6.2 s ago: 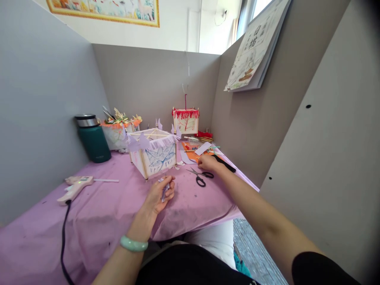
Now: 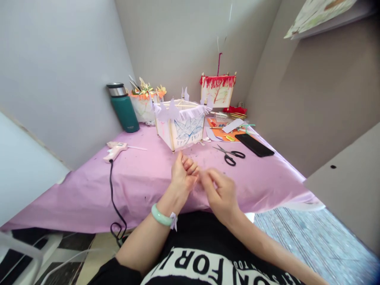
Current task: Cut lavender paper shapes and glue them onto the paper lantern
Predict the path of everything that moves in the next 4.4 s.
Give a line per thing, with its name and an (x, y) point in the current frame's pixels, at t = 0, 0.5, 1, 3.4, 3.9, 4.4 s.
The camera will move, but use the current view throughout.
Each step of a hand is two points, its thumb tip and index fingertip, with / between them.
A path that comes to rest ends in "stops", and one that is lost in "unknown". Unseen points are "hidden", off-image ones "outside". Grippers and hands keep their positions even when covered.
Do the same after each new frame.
bunch of crumpled lavender paper scraps: hidden hidden hidden (171, 188) (170, 188) (180, 201)
small lavender paper scrap: (173, 221) (174, 206) (183, 219) hidden hidden (216, 208)
left hand: (182, 150)/(183, 163) (183, 144)/(187, 150) (180, 142)/(178, 144) (178, 174)/(182, 171) (178, 175)/(182, 173) (188, 184)/(191, 184)
right hand: (197, 178)/(196, 183) (180, 206)/(176, 207) (183, 210)/(177, 212) unknown

